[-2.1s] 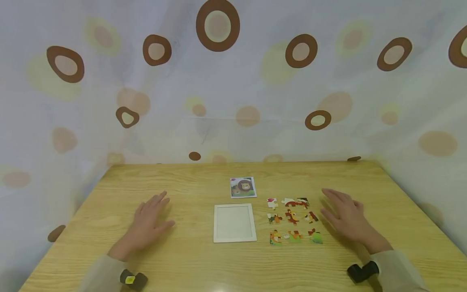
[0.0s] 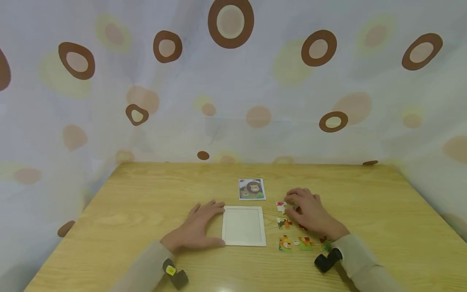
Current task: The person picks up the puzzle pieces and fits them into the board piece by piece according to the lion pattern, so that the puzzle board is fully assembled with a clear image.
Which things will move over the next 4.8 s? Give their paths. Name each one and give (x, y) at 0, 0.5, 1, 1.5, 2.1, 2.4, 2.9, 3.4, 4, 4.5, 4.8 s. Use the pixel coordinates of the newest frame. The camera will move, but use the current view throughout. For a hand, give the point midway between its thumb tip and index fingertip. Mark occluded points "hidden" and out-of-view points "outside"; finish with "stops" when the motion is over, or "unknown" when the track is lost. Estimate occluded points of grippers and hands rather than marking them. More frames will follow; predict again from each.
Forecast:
white puzzle piece with pink flower: (282, 207) (283, 207) (283, 206) (282, 205) (282, 205) (280, 203) (275, 204) (269, 205) (253, 210) (244, 211) (241, 211)
right hand: (287, 203) (285, 205) (283, 206) (282, 204) (281, 205) (279, 203) (276, 200) (271, 201) (258, 206) (250, 207) (247, 208)

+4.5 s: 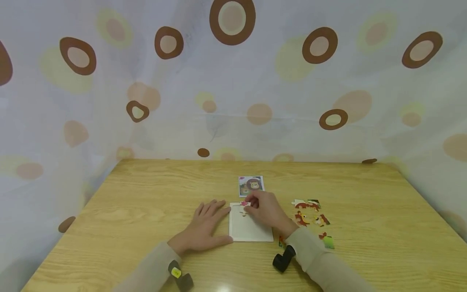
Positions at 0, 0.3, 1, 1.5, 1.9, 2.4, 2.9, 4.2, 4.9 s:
right hand: (250, 203) (247, 204) (244, 205) (244, 203) (244, 202) (248, 202) (252, 202) (283, 190) (297, 194)

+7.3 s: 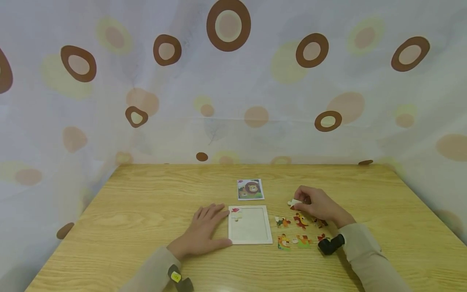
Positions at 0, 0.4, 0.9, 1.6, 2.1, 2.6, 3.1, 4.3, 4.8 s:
white puzzle piece with brown mane: (296, 204) (294, 201) (281, 199) (263, 204) (252, 208) (246, 212) stops
right hand: (297, 202) (295, 199) (283, 195) (266, 199) (257, 204) (251, 207) stops

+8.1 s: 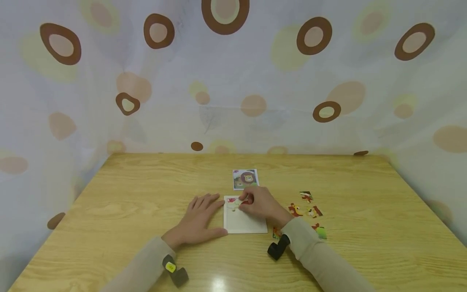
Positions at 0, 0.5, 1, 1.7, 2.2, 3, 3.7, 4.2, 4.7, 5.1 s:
right hand: (245, 202) (243, 202) (243, 201) (250, 196) (258, 193) (280, 189) (300, 185) (307, 189) (307, 192) (307, 193)

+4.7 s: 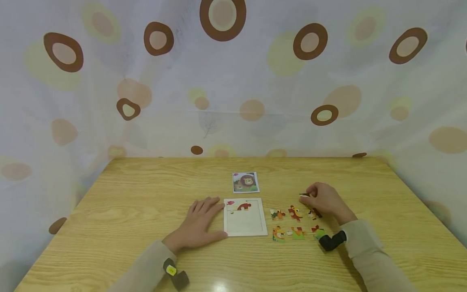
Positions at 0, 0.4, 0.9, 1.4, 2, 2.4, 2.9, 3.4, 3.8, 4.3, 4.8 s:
puzzle piece with dark green corner: (306, 197) (307, 197) (306, 194) (298, 191) (275, 193) (262, 197) (254, 201) stops
right hand: (306, 194) (306, 196) (303, 192) (296, 188) (276, 190) (266, 194) (256, 198) (256, 200) (256, 200) (255, 200) (253, 203)

